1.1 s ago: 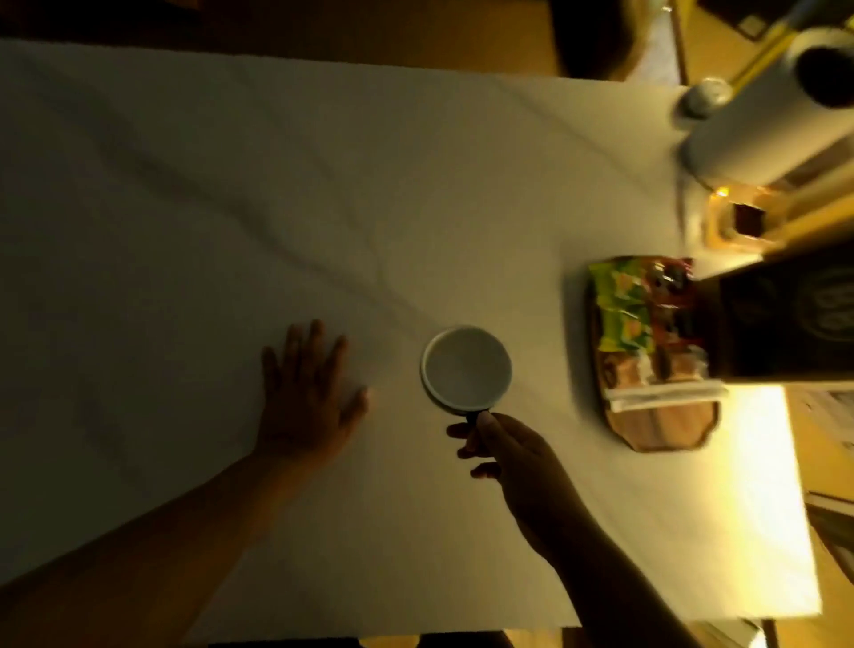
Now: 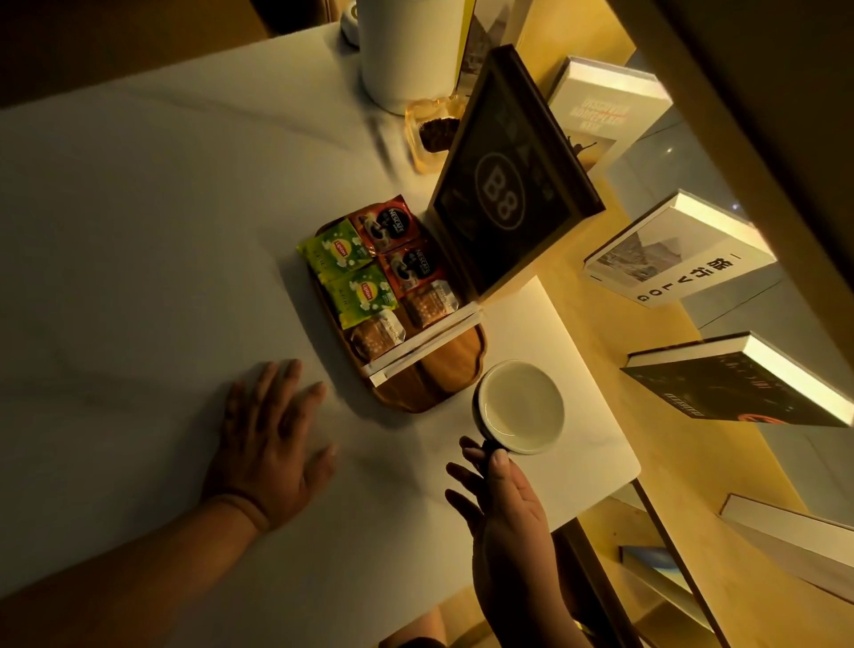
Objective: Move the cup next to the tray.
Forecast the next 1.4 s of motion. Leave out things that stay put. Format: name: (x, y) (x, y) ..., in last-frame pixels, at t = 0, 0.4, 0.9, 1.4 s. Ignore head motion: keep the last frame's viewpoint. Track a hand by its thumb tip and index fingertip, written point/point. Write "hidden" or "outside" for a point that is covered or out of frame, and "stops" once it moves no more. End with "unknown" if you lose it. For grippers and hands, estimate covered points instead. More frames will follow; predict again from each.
white cup with dark handle: (519, 408) (495, 413) (482, 424) (477, 427)
right hand: (493, 447)/(459, 448) (465, 451)/(453, 437) (435, 454)/(433, 443) (427, 461)/(420, 447)

